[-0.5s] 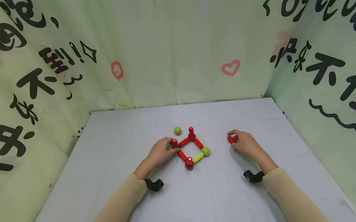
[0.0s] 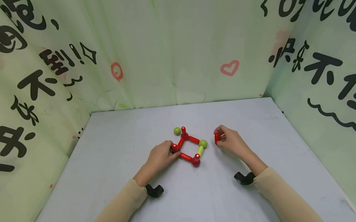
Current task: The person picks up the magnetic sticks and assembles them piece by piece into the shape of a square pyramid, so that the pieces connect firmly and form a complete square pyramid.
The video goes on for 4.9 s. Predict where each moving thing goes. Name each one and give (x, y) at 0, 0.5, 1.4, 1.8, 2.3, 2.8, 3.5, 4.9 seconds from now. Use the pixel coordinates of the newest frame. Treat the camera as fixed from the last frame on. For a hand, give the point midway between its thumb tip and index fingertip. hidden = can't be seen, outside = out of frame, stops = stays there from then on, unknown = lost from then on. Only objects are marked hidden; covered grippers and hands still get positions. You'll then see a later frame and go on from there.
red magnetic stick: (217, 138) (205, 134) (202, 137) (202, 137) (202, 137) (202, 137) (201, 138) (197, 145)
left hand: (182, 152) (186, 159) (188, 160) (189, 160) (192, 157) (189, 151) (186, 140) (189, 141)
right hand: (220, 137) (208, 134) (213, 157) (209, 159) (204, 156) (205, 150) (204, 139) (205, 143)

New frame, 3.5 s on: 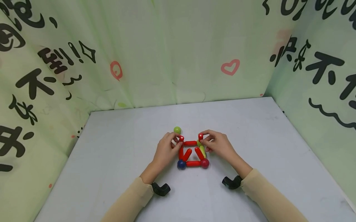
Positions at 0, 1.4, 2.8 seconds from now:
red magnetic stick: (201, 138) (196, 144) (196, 145)
left hand: (186, 140) (189, 141) (189, 132)

